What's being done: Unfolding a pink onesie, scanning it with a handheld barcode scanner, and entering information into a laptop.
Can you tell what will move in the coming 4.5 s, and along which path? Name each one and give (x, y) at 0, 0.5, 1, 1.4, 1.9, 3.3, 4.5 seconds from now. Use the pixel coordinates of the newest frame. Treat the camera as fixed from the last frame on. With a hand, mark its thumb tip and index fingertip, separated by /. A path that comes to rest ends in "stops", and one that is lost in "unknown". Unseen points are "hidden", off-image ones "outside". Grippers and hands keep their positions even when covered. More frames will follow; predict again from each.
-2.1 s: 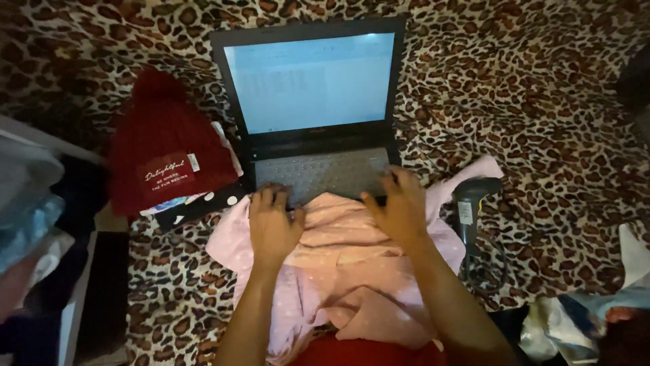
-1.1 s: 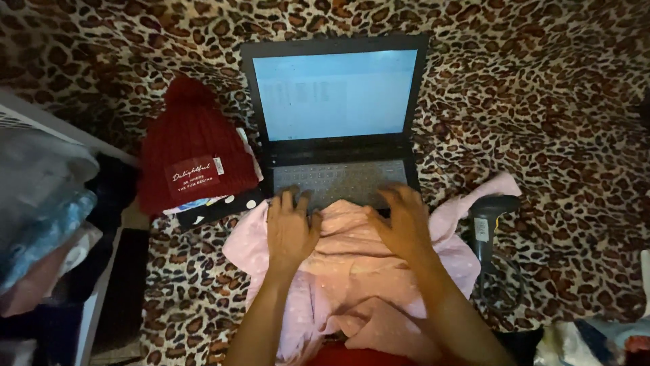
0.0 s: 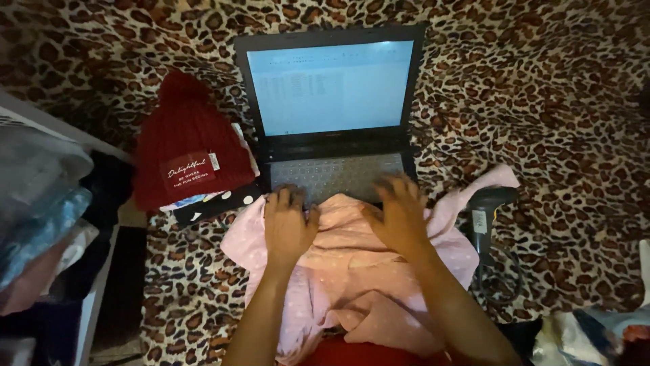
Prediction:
left hand: (315, 209)/(304, 197) (313, 209)/(302, 191) (322, 209)/(305, 184) (318, 210)/(300, 185) (315, 213)/(299, 174) (312, 211)/(298, 192) (312, 208)/(303, 194)
right hand: (362, 210)/(374, 186) (336, 213)/(347, 187) (328, 200)/(342, 182) (326, 225)/(336, 209) (321, 226)/(335, 204) (353, 209)/(365, 186) (343, 214)/(353, 195)

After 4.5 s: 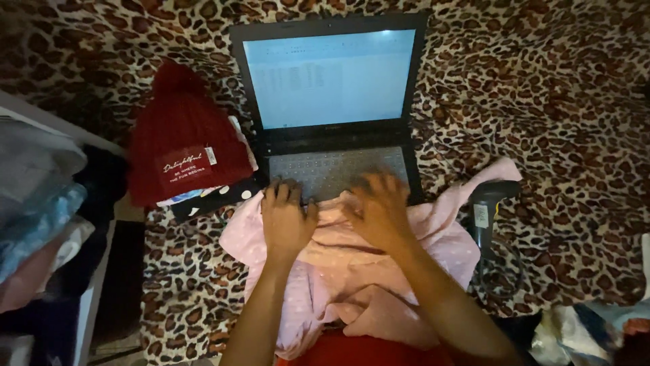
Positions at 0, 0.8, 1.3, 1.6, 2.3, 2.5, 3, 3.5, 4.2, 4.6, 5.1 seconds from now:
left hand: (312, 204)/(302, 189) (313, 205)/(302, 189) (313, 205)/(302, 192) (313, 204)/(303, 190) (313, 203)/(303, 189) (313, 203)/(303, 190) (313, 203)/(303, 190) (313, 204)/(303, 191) (317, 205)/(303, 184) (324, 204)/(300, 172) (322, 202)/(301, 186)
right hand: (343, 210)/(353, 190) (365, 204)/(386, 179) (368, 202)/(390, 177) (374, 203)/(399, 192) (334, 216)/(343, 191) (335, 209)/(347, 185) (330, 225)/(338, 201) (365, 199)/(385, 172) (372, 200)/(396, 176) (375, 204)/(396, 182) (378, 204)/(395, 197)

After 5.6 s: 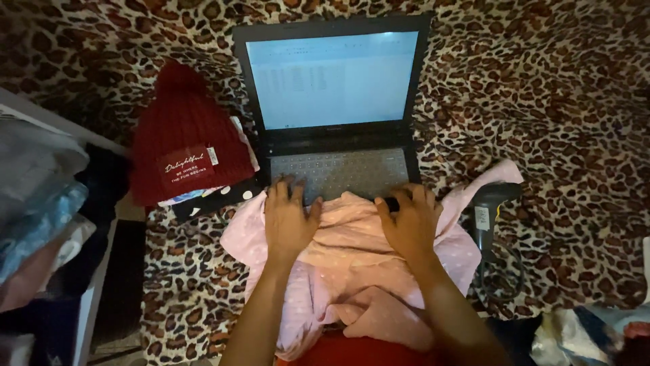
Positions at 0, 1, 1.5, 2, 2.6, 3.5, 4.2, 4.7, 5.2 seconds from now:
pink polka-dot onesie: (351, 265) (359, 267) (356, 263) (367, 241) (378, 250) (373, 247) (359, 248) (360, 264) (355, 265)
black handheld barcode scanner: (486, 212) (486, 212) (486, 212) (486, 212) (491, 209) (543, 228) stops
left hand: (319, 202)/(305, 184) (334, 271)/(327, 231) (304, 206)/(301, 210) (313, 197)/(298, 167) (406, 234)/(400, 183) (323, 227)/(290, 234) (339, 227)/(330, 209) (339, 273)/(331, 252) (294, 357)/(284, 323)
right hand: (380, 204)/(393, 198) (402, 266)/(402, 227) (410, 244)/(402, 207) (415, 176)/(421, 147) (465, 227)/(495, 219) (445, 239)/(460, 232) (377, 309)/(375, 300) (389, 352)/(389, 346) (392, 294)/(395, 279)

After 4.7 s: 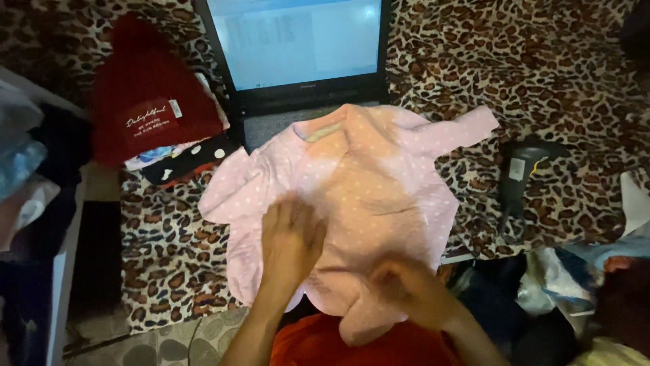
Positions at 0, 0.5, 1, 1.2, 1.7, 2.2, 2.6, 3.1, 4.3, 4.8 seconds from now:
pink polka-dot onesie: (340, 211) (338, 216) (347, 218) (347, 218) (350, 193) (345, 201) (347, 206) (386, 140) (342, 189) (345, 187)
left hand: (320, 223)/(311, 202) (283, 312)/(270, 280) (284, 220)/(247, 206) (292, 174)/(272, 160) (277, 113)/(242, 78) (267, 216)/(253, 219) (254, 224)/(253, 179) (232, 200)/(182, 210) (329, 196)/(299, 183) (364, 200)/(358, 165)
right hand: (374, 291)/(373, 287) (376, 239)/(378, 226) (410, 192)/(439, 168) (405, 189)/(421, 179) (434, 161)/(454, 142) (428, 191)/(444, 190) (445, 200)/(447, 148) (561, 144)/(589, 149) (417, 159)/(453, 142) (447, 142)/(456, 145)

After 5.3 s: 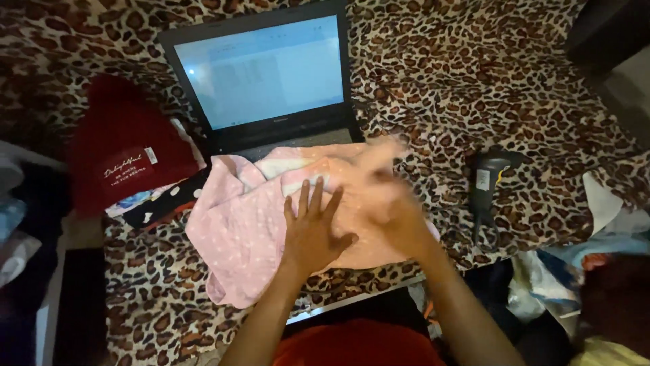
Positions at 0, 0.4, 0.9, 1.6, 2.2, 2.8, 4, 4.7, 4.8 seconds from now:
pink polka-dot onesie: (310, 216) (311, 218) (314, 215) (309, 220) (302, 220) (310, 220) (272, 231) (248, 233) (250, 234)
left hand: (354, 238)/(335, 194) (224, 214)/(187, 211) (295, 245)/(294, 229) (284, 229)/(267, 214) (271, 225)/(270, 199) (261, 229)/(221, 217) (276, 216)/(268, 189) (252, 222)/(249, 198) (264, 219)/(262, 193)
right hand: (380, 193)/(403, 168) (342, 232)/(345, 208) (348, 231)/(347, 205) (358, 239)/(344, 244) (347, 235)/(322, 239) (353, 208)/(374, 185) (304, 232)/(291, 186) (258, 220)/(242, 198) (270, 206)/(263, 186)

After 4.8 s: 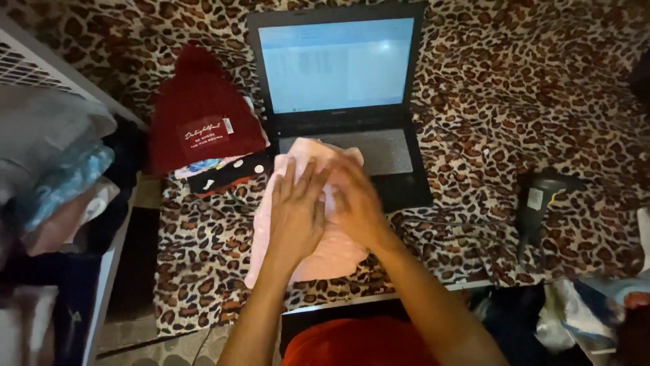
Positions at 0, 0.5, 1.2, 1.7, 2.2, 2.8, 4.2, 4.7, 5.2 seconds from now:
pink polka-dot onesie: (308, 213) (314, 218) (339, 240) (344, 242) (351, 239) (205, 222) hidden outside outside
left hand: (324, 201)/(324, 177) (332, 209)/(294, 170) (333, 243)/(283, 226) (319, 240)/(312, 240) (320, 243)/(310, 226) (44, 338)/(71, 292) (326, 207)/(303, 189) (337, 217)/(306, 192) (337, 219)/(308, 196)
right hand: (330, 190)/(326, 170) (341, 225)/(344, 194) (374, 236)/(384, 201) (374, 247)/(377, 213) (398, 244)/(396, 217) (232, 192)/(211, 164) (416, 188)/(436, 171) (421, 193)/(432, 177) (426, 197)/(433, 178)

